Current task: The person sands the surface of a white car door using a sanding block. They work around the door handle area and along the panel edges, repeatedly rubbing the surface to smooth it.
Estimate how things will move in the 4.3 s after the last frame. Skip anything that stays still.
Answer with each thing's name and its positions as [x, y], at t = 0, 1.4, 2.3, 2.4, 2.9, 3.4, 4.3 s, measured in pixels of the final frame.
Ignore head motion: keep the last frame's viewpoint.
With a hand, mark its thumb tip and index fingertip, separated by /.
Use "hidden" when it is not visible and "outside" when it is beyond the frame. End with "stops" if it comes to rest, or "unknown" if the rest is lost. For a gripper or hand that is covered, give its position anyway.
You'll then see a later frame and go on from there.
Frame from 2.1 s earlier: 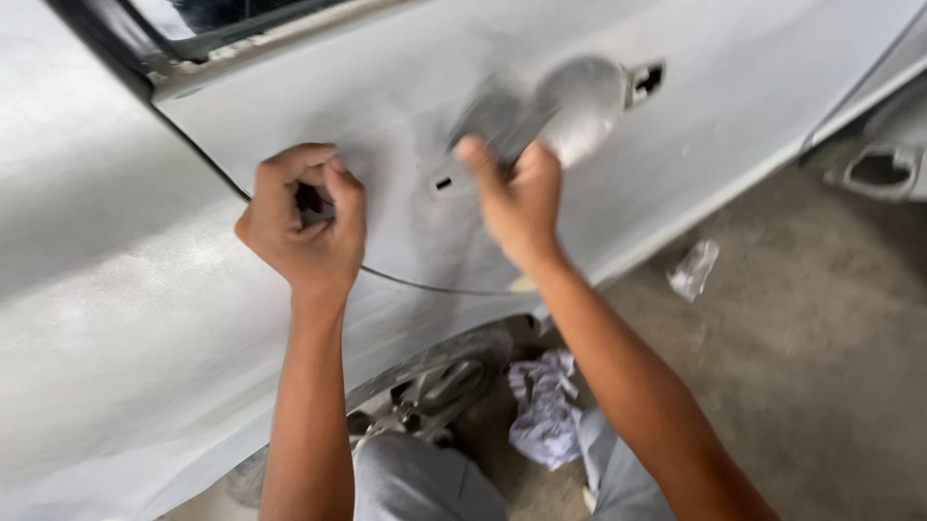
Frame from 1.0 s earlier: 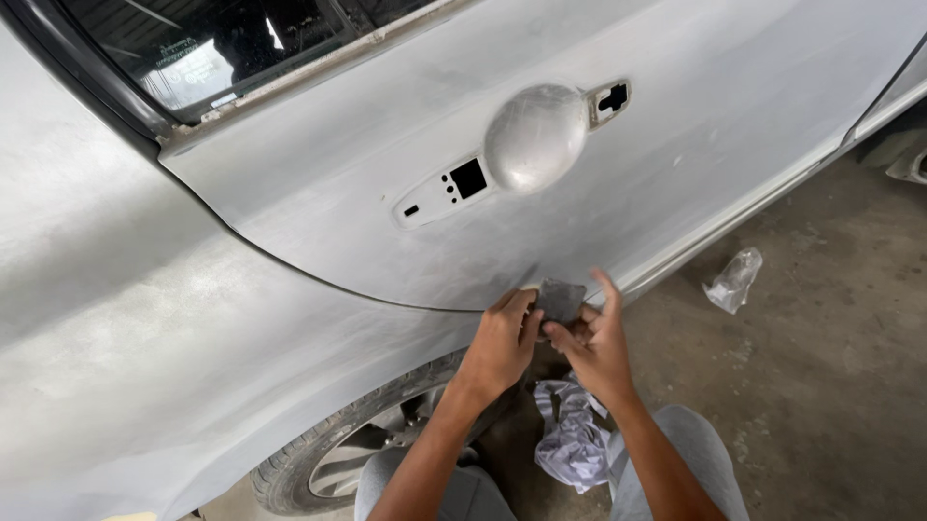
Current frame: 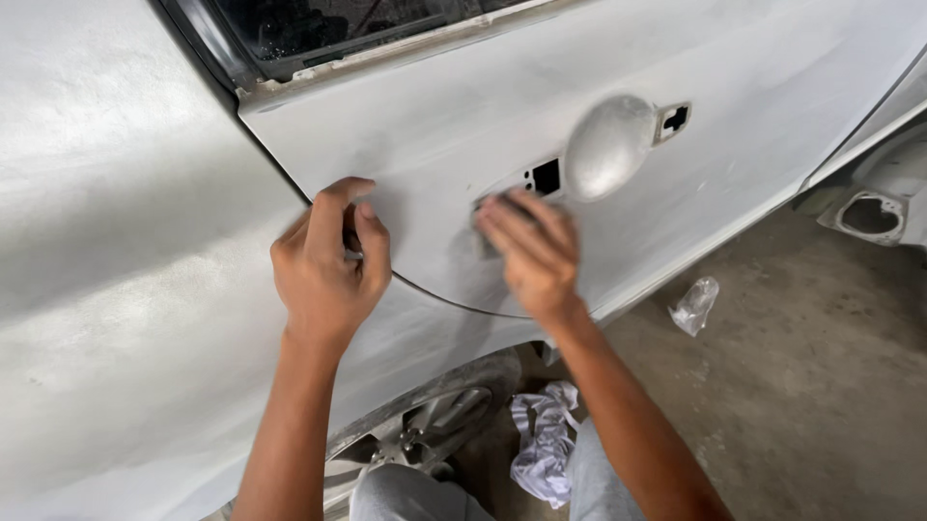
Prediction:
dark gray sanding block: [497, 224] [519, 222] [556, 196] [554, 195] [551, 196] [549, 202] [556, 196]
left hand: [360, 207]/[371, 196] [359, 217]/[373, 213] [366, 219]/[379, 214] [371, 222]/[382, 216] [373, 220]/[383, 213] [369, 226]/[376, 223] [370, 222]/[382, 214]
right hand: [495, 219]/[477, 204] [530, 214]/[505, 199] [537, 182]/[533, 179] [538, 181]/[531, 182] [526, 179]/[523, 187] [531, 186]/[525, 191] [531, 189]/[542, 196]

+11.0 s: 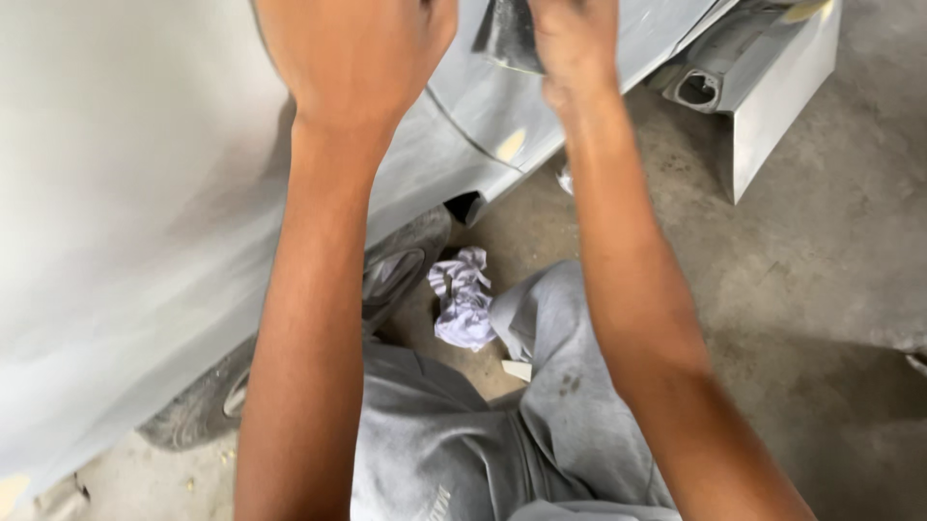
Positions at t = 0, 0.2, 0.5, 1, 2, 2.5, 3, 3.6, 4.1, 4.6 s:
dark gray sanding block: [514, 32] [515, 36] [515, 44] outside outside outside outside outside outside outside

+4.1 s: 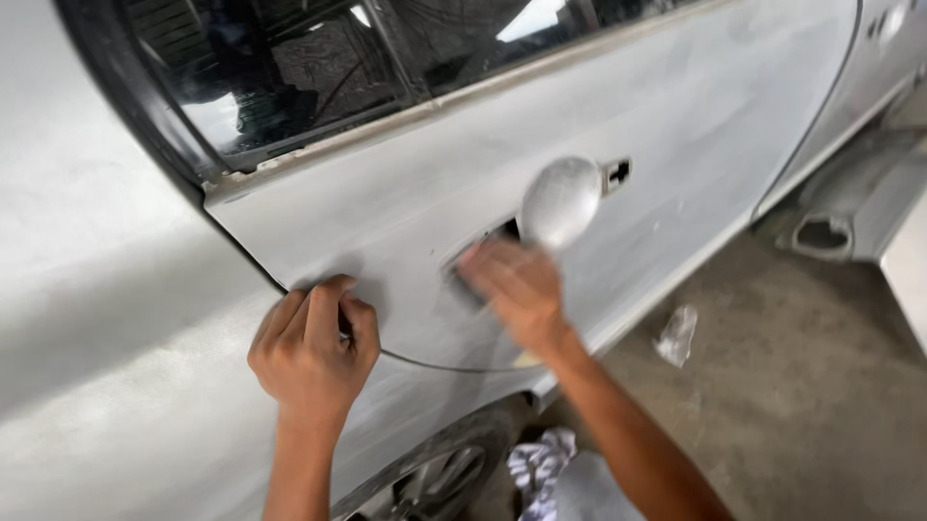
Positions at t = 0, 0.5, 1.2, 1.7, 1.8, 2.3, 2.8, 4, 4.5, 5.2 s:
dark gray sanding block: [478, 271] [504, 244] [520, 238] [510, 250] [495, 252] [577, 329] [501, 364] [536, 300] [509, 258] [545, 234]
left hand: [332, 293]/[346, 294] [329, 292]/[342, 289] [333, 291]/[344, 287] [332, 287]/[343, 285] [332, 282]/[342, 283] [460, 336]/[449, 306] [512, 359]/[500, 357] [527, 432]/[528, 428] [515, 424]/[526, 417] [553, 420]/[563, 419]
right hand: [491, 261]/[478, 247] [518, 251]/[500, 227] [526, 248]/[503, 226] [524, 262]/[497, 229] [507, 261]/[482, 236] [557, 335]/[564, 336] [569, 444]/[564, 412] [529, 300]/[539, 300] [489, 250]/[523, 268] [517, 240]/[555, 241]

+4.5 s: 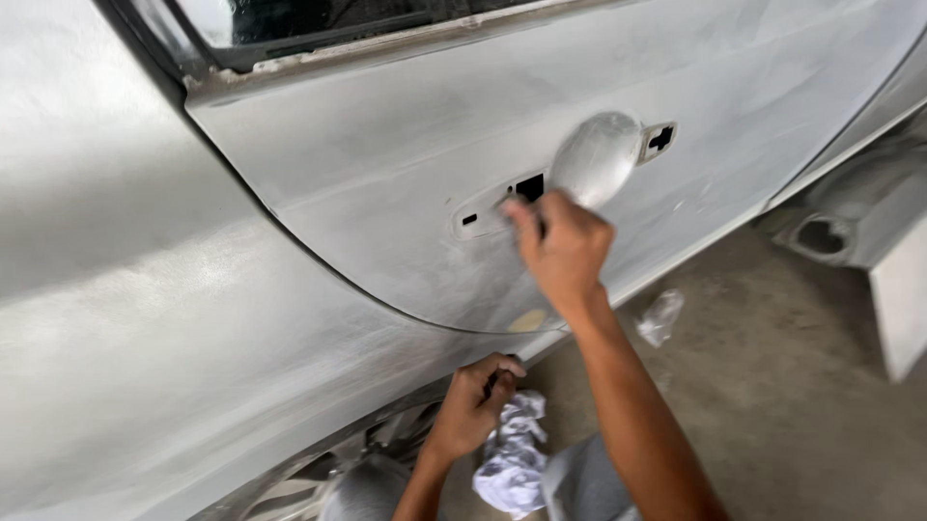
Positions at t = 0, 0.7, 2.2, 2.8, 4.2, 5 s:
dark gray sanding block: [524, 214] [567, 193] [647, 233] [599, 222] [590, 196] [607, 157]
left hand: [502, 384]/[514, 379] [538, 383]/[548, 383] [526, 387]/[538, 383] [538, 388]/[544, 386] [526, 402]/[535, 399] [514, 396]/[524, 392]
right hand: [504, 202]/[537, 227] [536, 195]/[577, 202] [649, 225]/[665, 227] [598, 205]/[588, 212] [572, 160]/[570, 189] [572, 169]/[585, 156]

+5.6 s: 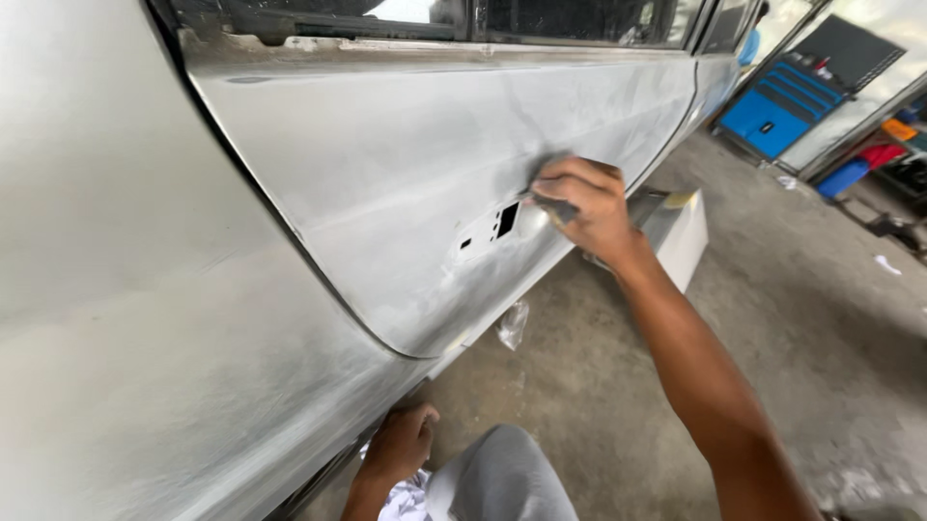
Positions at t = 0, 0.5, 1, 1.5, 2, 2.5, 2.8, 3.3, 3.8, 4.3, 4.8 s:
dark gray sanding block: [556, 200] [538, 205] [527, 207] [549, 208] [542, 208] [530, 220] [535, 211] [509, 219] [607, 243] [554, 334] [505, 416]
left hand: [423, 425]/[434, 420] [439, 415]/[445, 414] [456, 397]/[457, 398] [443, 410]/[446, 408] [456, 409]/[458, 407] [467, 389]/[467, 392] [466, 404]/[467, 406] [472, 387]/[470, 388] [460, 417]/[460, 412] [463, 396]/[471, 383] [459, 369]/[467, 374]
right hand: [522, 199]/[533, 188] [511, 200]/[522, 190] [510, 207]/[519, 194] [515, 207]/[530, 198] [520, 209]/[519, 196] [516, 204]/[520, 202] [515, 202]/[518, 203] [509, 211]/[511, 209] [582, 228]/[593, 227] [453, 419]/[452, 382] [515, 414]/[515, 381]

